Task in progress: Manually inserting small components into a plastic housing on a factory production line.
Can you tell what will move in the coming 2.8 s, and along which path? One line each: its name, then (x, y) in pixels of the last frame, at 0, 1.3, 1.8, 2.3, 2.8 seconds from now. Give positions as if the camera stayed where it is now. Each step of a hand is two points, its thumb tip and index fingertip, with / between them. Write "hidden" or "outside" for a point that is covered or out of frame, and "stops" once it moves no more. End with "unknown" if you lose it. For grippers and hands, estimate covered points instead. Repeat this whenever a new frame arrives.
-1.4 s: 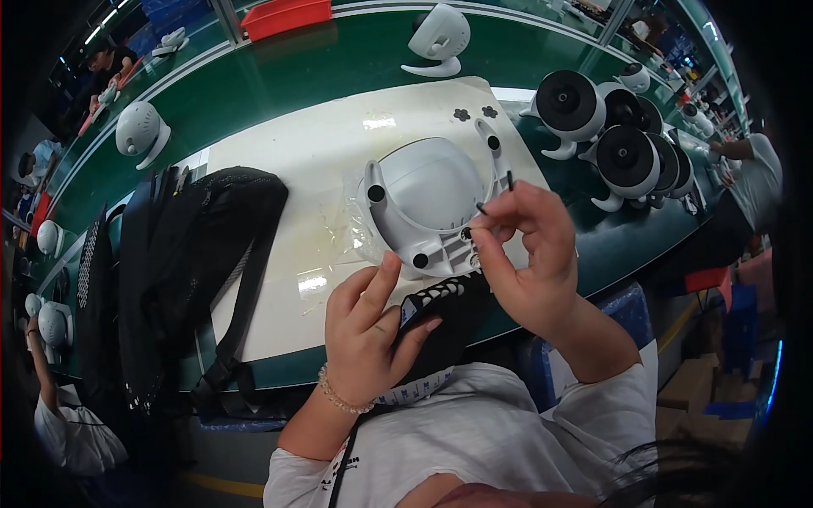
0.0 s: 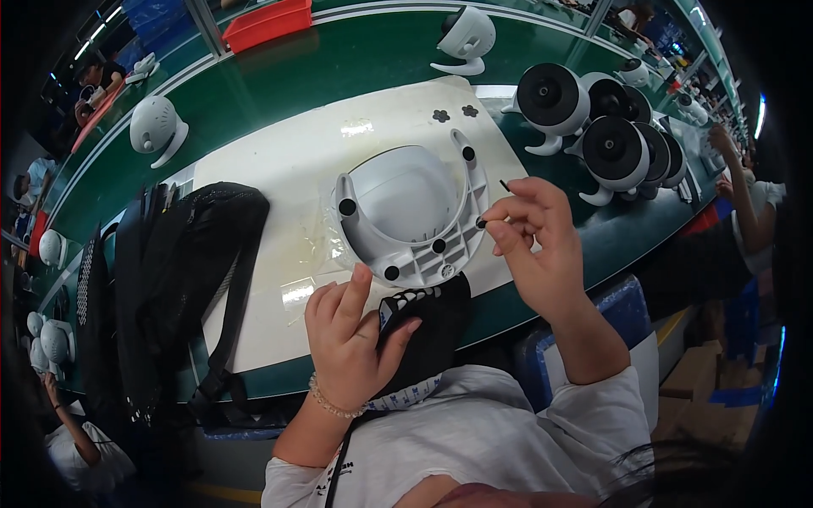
white desk fan with black grille: (466, 38) (513, 50) (524, 107) stops
small black rubber pad: (504, 185) hidden hidden (442, 274) (446, 269)
left hand: (407, 325)/(372, 326) (403, 362)/(383, 328) (400, 339)/(367, 323) (406, 323)/(380, 315) (410, 320)/(381, 320)
right hand: (492, 226)/(507, 183) (485, 77)/(484, 64) (499, 181)/(496, 154) (452, 277)/(453, 272) (475, 281)/(467, 250)

